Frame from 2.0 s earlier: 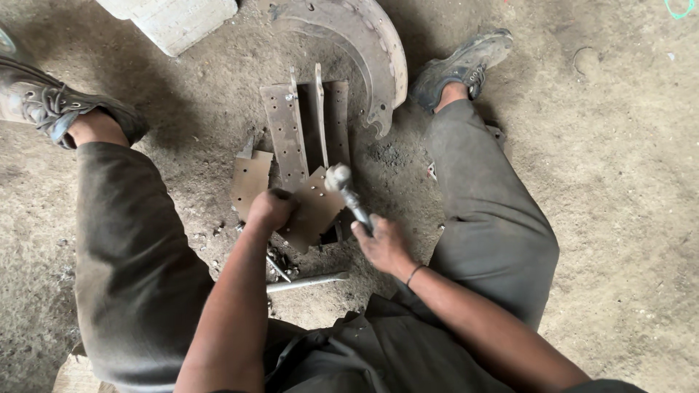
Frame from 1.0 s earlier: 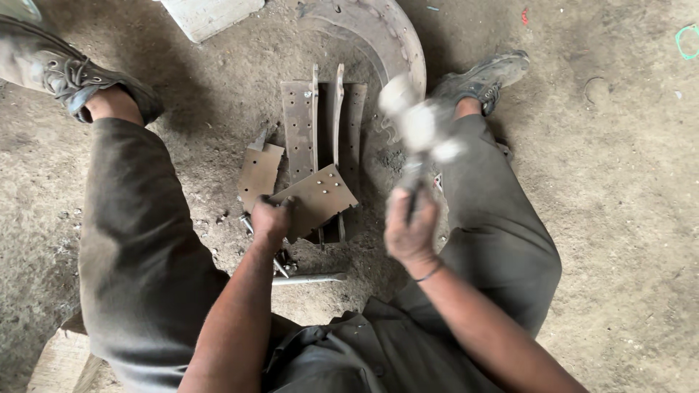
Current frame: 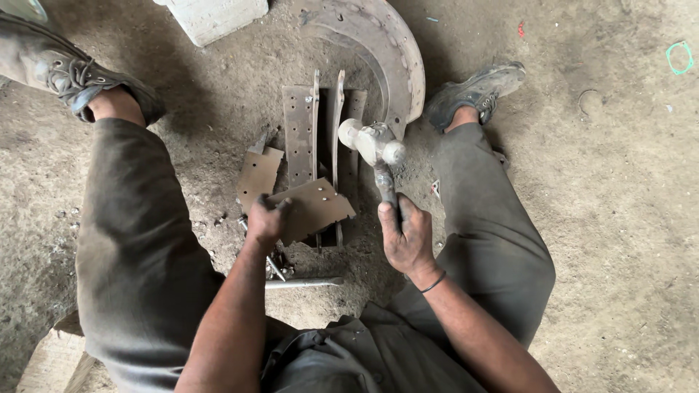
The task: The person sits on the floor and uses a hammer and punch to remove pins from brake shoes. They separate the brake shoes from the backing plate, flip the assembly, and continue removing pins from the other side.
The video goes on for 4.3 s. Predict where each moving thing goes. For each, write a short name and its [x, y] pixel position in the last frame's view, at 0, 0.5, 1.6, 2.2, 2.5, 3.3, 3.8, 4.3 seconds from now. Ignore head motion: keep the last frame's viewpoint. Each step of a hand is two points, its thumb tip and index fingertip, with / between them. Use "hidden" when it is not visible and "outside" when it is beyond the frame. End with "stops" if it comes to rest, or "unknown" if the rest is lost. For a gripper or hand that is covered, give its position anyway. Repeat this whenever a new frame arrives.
ball-peen hammer: [384, 180] [371, 197] [358, 202] [398, 176] [348, 204] [349, 204] [368, 202] [367, 195]
left hand: [288, 198]/[276, 194] [290, 199]/[277, 197] [289, 202]/[274, 204] [286, 200]/[269, 201] [286, 201]/[268, 202] [283, 200]/[263, 201] [281, 190]/[273, 190] [291, 193]/[275, 193]
right hand: [382, 203]/[387, 214] [372, 218]/[381, 233] [356, 216]/[368, 226] [390, 206]/[386, 201] [357, 224]/[369, 233] [355, 225]/[365, 235] [371, 216]/[377, 230] [368, 215]/[375, 229]

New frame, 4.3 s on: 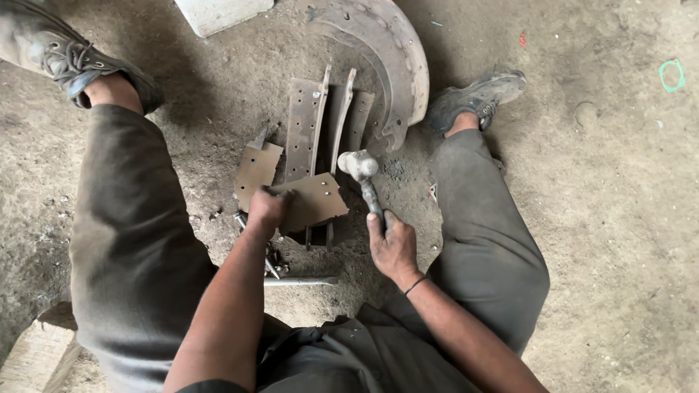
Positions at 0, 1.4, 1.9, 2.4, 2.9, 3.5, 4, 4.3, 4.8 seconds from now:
ball-peen hammer: [370, 195] [334, 180] [338, 203] [380, 195] [418, 232] [484, 234] [484, 234] [434, 220] [405, 223]
large broken tan brake lining piece: [307, 202] [306, 205] [306, 207] [304, 199] [303, 188] [356, 231] [324, 224] [307, 209] [296, 204]
left hand: [293, 191]/[277, 191] [295, 196]/[272, 197] [291, 195]/[271, 197] [286, 186]/[274, 188] [262, 177]/[276, 169] [328, 200]/[342, 208] [322, 222]/[313, 223] [305, 204]/[303, 205] [291, 198]/[278, 190]
right hand: [370, 216]/[376, 230] [368, 202]/[368, 216] [373, 217]/[366, 214] [384, 209]/[387, 232] [401, 242]/[402, 239] [385, 214]/[376, 215] [336, 249]/[332, 250] [398, 218]/[410, 215] [380, 237]/[390, 245]

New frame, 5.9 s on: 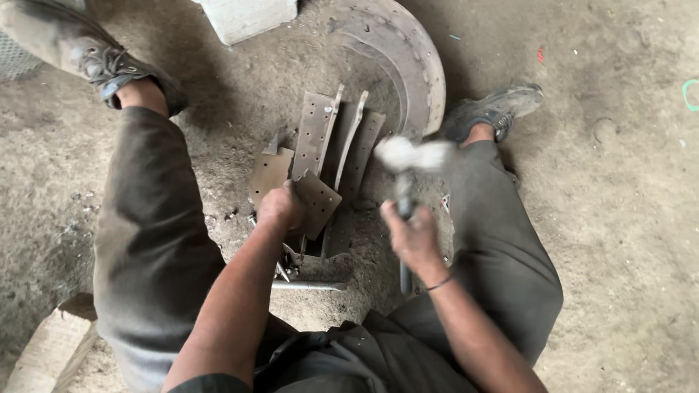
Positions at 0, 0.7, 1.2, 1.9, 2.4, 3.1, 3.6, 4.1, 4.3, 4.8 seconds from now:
ball-peen hammer: [406, 191] [374, 201] [440, 203] [419, 214] stops
large broken tan brake lining piece: [312, 203] [312, 204] [292, 195] [284, 170] [292, 178] [299, 181] [345, 203] [593, 168] [558, 187] [552, 194]
pointed tan lining shard: hidden hidden hidden [338, 190] [356, 183] [369, 187] [388, 202] [533, 212] [569, 214] [564, 228]
left hand: [294, 193]/[288, 187] [295, 195]/[285, 187] [291, 187]/[275, 188] [277, 159]/[273, 161] [285, 171]/[280, 172] [291, 174]/[288, 175] [334, 197]/[333, 202] [341, 216]/[333, 211] [332, 203]/[326, 199] [330, 191]/[331, 183]
right hand: [386, 205]/[396, 224] [367, 217]/[380, 232] [435, 215]/[438, 213] [340, 194]/[339, 183] [359, 200]/[361, 186] [371, 206]/[369, 193] [378, 218]/[373, 194] [603, 199]/[608, 203] [561, 220]/[558, 217] [461, 174]/[463, 165]

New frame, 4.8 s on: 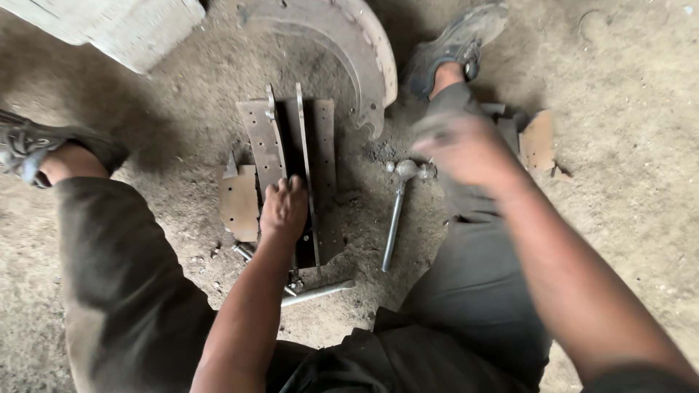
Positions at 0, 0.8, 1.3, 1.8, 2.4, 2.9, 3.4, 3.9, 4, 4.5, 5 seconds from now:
narrower broken tan brake lining piece: [239, 203] [239, 203] [239, 203] [239, 203] [239, 203] [243, 192] [244, 200] [392, 182] [474, 144] [539, 139] [546, 130]
left hand: [299, 204]/[298, 195] [303, 194]/[305, 191] [298, 205]/[295, 198] [295, 196]/[303, 198] [328, 198]/[323, 191] [257, 209]/[225, 209] [242, 213]/[235, 209] [358, 222]/[346, 197] [338, 218]/[315, 203] [301, 229]/[291, 217] [316, 227]/[309, 223]
right hand: [424, 150]/[425, 138] [348, 209]/[352, 198] [352, 200]/[355, 196] [334, 195]/[338, 203] [459, 146]/[459, 143] [509, 128]/[525, 123] [485, 131]/[492, 120] [407, 180]/[394, 173] [481, 146]/[473, 140] [543, 131]/[553, 131] [369, 165]/[373, 169]

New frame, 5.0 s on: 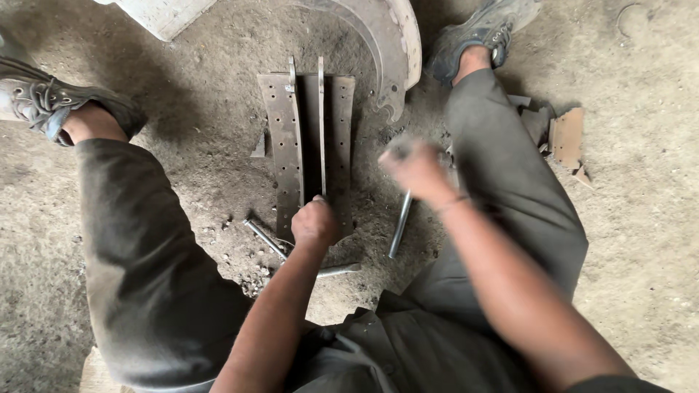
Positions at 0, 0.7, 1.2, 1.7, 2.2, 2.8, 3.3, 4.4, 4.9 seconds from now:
curved steel brake shoe: [312, 156] [321, 165] [279, 196] [278, 198] [323, 173] [340, 163] [303, 165] [293, 161] [299, 162]
square brown brake lining with holes: hidden hidden [248, 174] [247, 177] hidden hidden hidden [289, 130] [291, 123]
left hand: [327, 216]/[321, 211] [321, 227]/[318, 223] [275, 226]/[281, 226] [242, 196]/[265, 191] [320, 175]/[317, 169] [345, 195]/[336, 189] [307, 193]/[294, 188] [328, 202]/[273, 178] [324, 206]/[276, 178]
right hand: [385, 158]/[389, 162] [352, 220]/[361, 223] [331, 262]/[335, 246] [320, 258]/[337, 229] [376, 231]/[378, 228] [378, 223]/[381, 226] [330, 242]/[334, 238] [308, 173]/[326, 158] [316, 157]/[322, 154]

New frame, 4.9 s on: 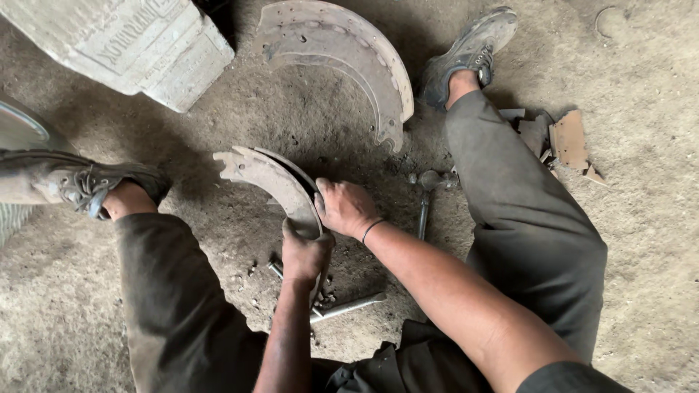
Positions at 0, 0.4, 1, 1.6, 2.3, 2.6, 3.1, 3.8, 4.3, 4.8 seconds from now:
ball-peen hammer: [424, 210] [424, 210] [424, 210] [431, 203] [369, 235] [372, 218] [368, 212] [391, 214] [414, 198] [419, 210]
curved steel brake shoe: [298, 205] [305, 213] [319, 222] [308, 213] [306, 206] [305, 212] [315, 209] [315, 244] [326, 231] [331, 222]
square brown brake lining with holes: [293, 167] [295, 170] [312, 183] [307, 174] [312, 172] [308, 178] [315, 156] [325, 125] stops
left hand: [329, 242]/[282, 220] [328, 244]/[292, 227] [338, 245]/[305, 225] [335, 231]/[301, 218] [336, 234]/[297, 213] [318, 227]/[307, 217] [307, 220]/[315, 220] [301, 235]/[303, 230] [330, 241]/[321, 242] [345, 241]/[327, 243]
right hand: [318, 195]/[324, 191] [320, 195]/[326, 189] [404, 199]/[410, 198] [414, 209]/[422, 217] [366, 244]/[388, 263] [375, 234]/[390, 256] [367, 222]/[385, 244] [386, 229]/[398, 236] [404, 207]/[410, 221] [404, 215]/[414, 216]

